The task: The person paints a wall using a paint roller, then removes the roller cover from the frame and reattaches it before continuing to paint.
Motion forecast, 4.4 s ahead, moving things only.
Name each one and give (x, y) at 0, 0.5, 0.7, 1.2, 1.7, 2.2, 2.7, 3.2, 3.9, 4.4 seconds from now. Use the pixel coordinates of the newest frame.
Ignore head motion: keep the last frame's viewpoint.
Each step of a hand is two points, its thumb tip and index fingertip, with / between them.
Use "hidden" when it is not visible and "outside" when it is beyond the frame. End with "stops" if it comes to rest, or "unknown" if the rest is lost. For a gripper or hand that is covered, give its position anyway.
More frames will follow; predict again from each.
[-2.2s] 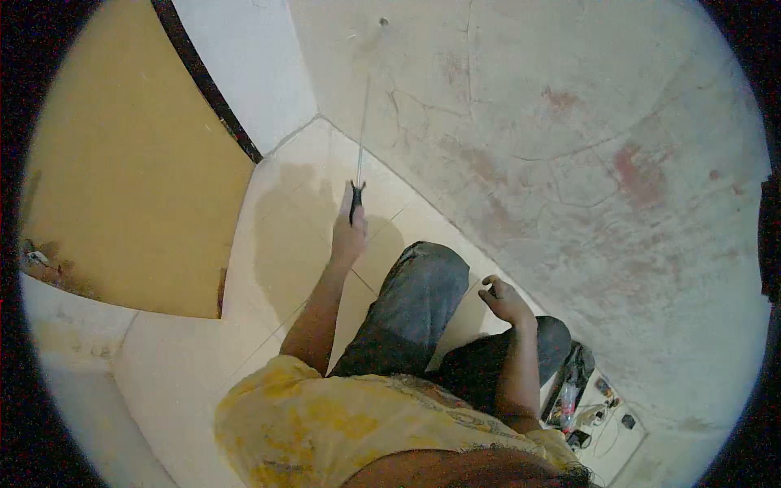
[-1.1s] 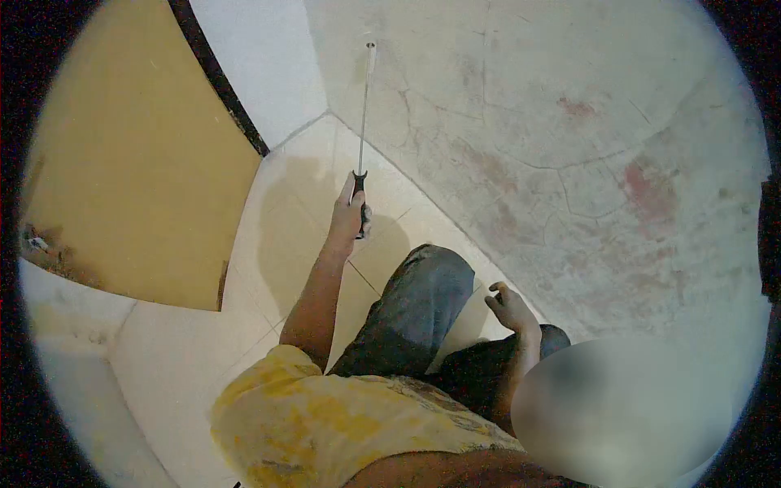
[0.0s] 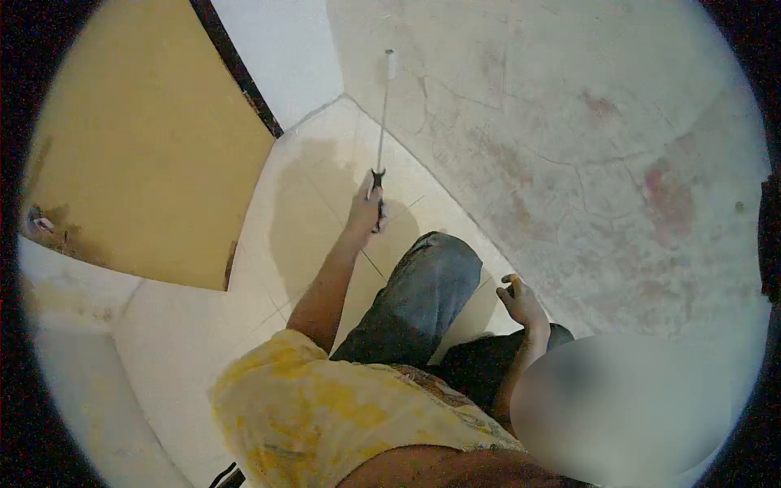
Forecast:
long-handled paint roller: (382, 134) (396, 168) (380, 137) (382, 154) (379, 157) (375, 156) stops
left hand: (380, 191)/(371, 174) (384, 233)/(378, 213) (376, 190)/(368, 173) (365, 185)/(373, 184) (363, 190)/(370, 185) (362, 191)/(371, 183) (363, 191)/(373, 178) stops
right hand: (499, 290)/(506, 281) (497, 287)/(504, 277) (500, 286)/(507, 278) (496, 267)/(500, 257) (380, 269)/(379, 232) (383, 270)/(380, 241) (387, 258)/(382, 241) (381, 245)/(385, 239) (378, 248)/(375, 234) (408, 233)/(412, 222)

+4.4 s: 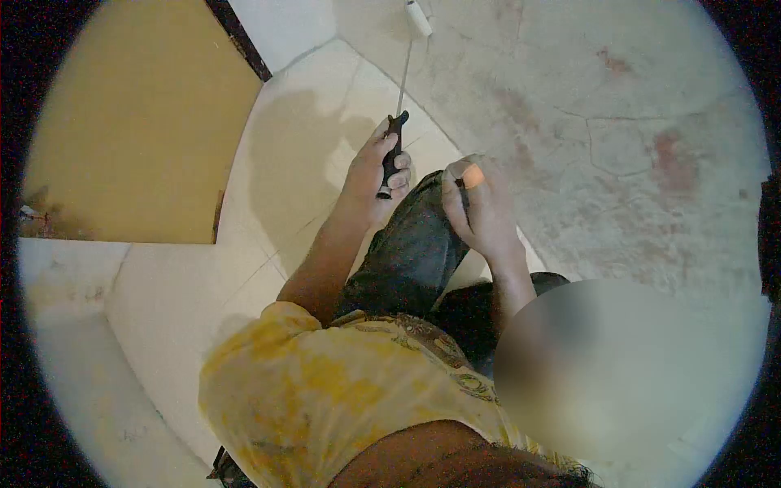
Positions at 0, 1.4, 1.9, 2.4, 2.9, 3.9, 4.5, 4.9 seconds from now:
long-handled paint roller: (402, 94) (403, 92) (402, 90) (403, 90) (402, 91) (400, 92) (401, 86) (413, 64)
right hand: (444, 187)/(450, 175) (422, 221)/(408, 193) (410, 200)/(409, 191) (408, 200)/(408, 187) (409, 197)/(408, 182) (422, 228)/(410, 208) (419, 228)/(408, 207) (458, 219)/(464, 205)

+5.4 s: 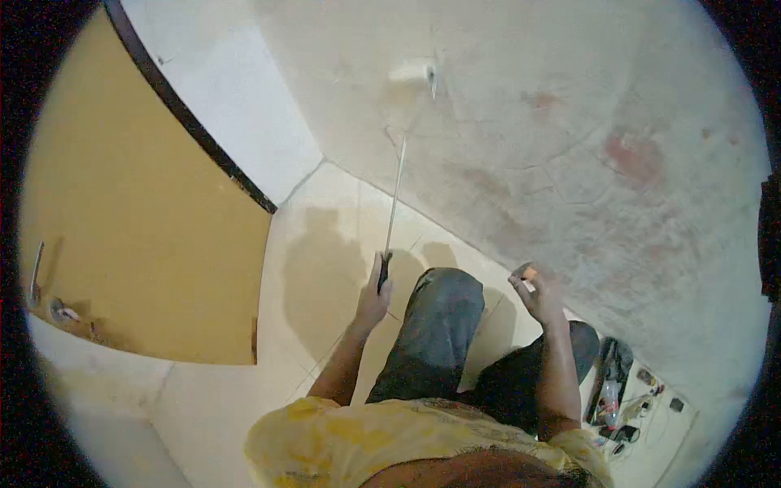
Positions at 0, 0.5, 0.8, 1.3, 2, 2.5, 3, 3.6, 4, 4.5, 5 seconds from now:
long-handled paint roller: (399, 177) (402, 135) (419, 143) (419, 191) (419, 225) (418, 190) (412, 151) (419, 217) (412, 145) (417, 201) (420, 172)
left hand: (389, 281)/(375, 253) (371, 244)/(368, 232) (395, 249)/(394, 250) (383, 279)/(378, 282) (390, 301)/(386, 307) (397, 275)/(393, 282) (396, 251)/(395, 262) (396, 294)/(391, 305) (403, 243)/(400, 256) (390, 284)/(388, 285) (400, 263)/(400, 272)
right hand: (512, 281)/(519, 277) (506, 285)/(511, 283) (506, 289)/(511, 287) (499, 292)/(506, 290) (503, 295)/(510, 293) (562, 315)/(556, 311) (667, 452)/(636, 458) (665, 453)/(632, 459) (658, 470)/(628, 470) (551, 274)/(558, 280) (522, 289)/(529, 284)

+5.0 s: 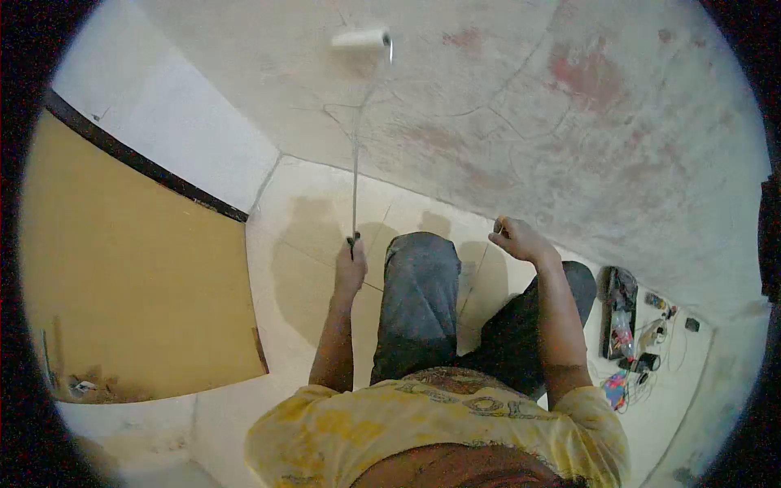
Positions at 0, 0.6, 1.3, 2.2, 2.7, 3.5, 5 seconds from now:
long-handled paint roller: (356, 144) (342, 129) (347, 156) (346, 145) (379, 200) (377, 198) (369, 187)
left hand: (359, 240)/(363, 250) (350, 217)/(361, 231) (349, 235)/(359, 251) (348, 230)/(347, 249) (372, 273)/(368, 287) (373, 273)/(370, 288) (371, 262)/(371, 280)

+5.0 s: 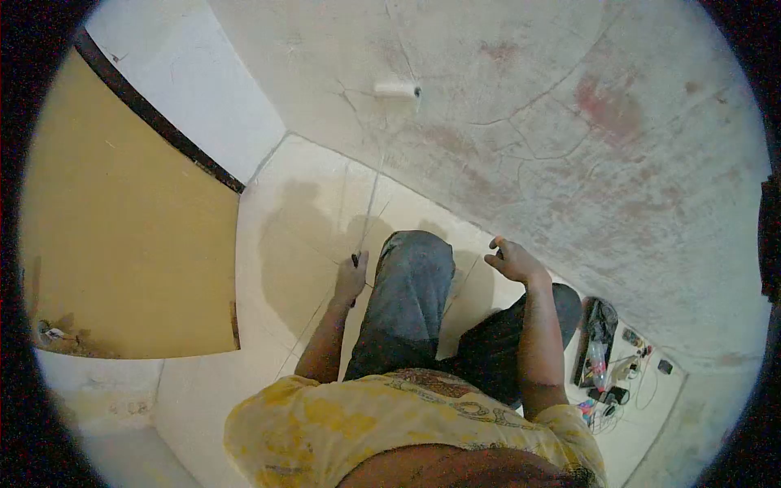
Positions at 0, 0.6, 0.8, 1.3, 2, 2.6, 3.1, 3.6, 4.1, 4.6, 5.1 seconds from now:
long-handled paint roller: (376, 178) (352, 134) (367, 169) (369, 174) (384, 193) (372, 180) (360, 153) (390, 211) (351, 132) (385, 194) (354, 129)
left hand: (365, 253)/(361, 271) (348, 209)/(346, 233) (363, 233)/(358, 255) (355, 246)/(348, 263) (367, 265)/(360, 281) (368, 244)/(363, 266) (357, 223)/(354, 245) (371, 277)/(365, 293) (355, 206)/(353, 232) (368, 264)/(364, 284) (358, 204)/(355, 230)

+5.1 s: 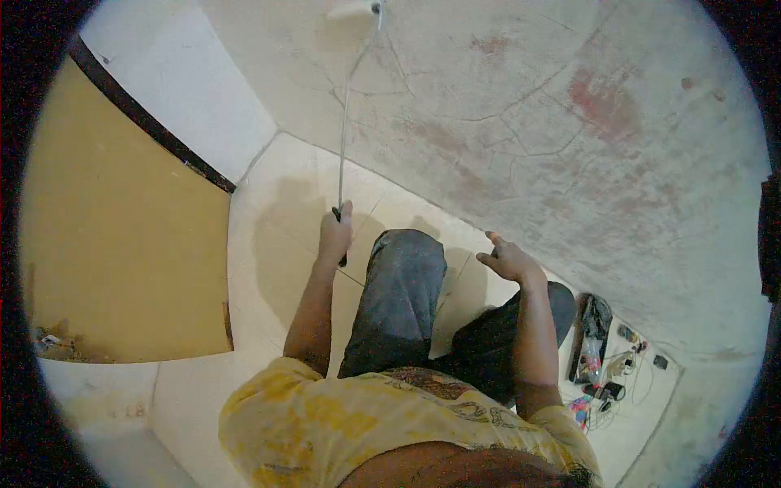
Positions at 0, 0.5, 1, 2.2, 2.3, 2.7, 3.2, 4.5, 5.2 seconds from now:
long-handled paint roller: (344, 127) (355, 169) (368, 177) (351, 150) (344, 128) (370, 183) (366, 83) (425, 75) (409, 96)
left hand: (348, 203)/(346, 228) (350, 237)/(346, 259) (358, 252)/(354, 273) (346, 222)/(343, 245) (345, 204)/(343, 230) (359, 256)/(355, 277) (338, 167)/(330, 176) (368, 160)/(355, 165) (360, 173)/(349, 182)

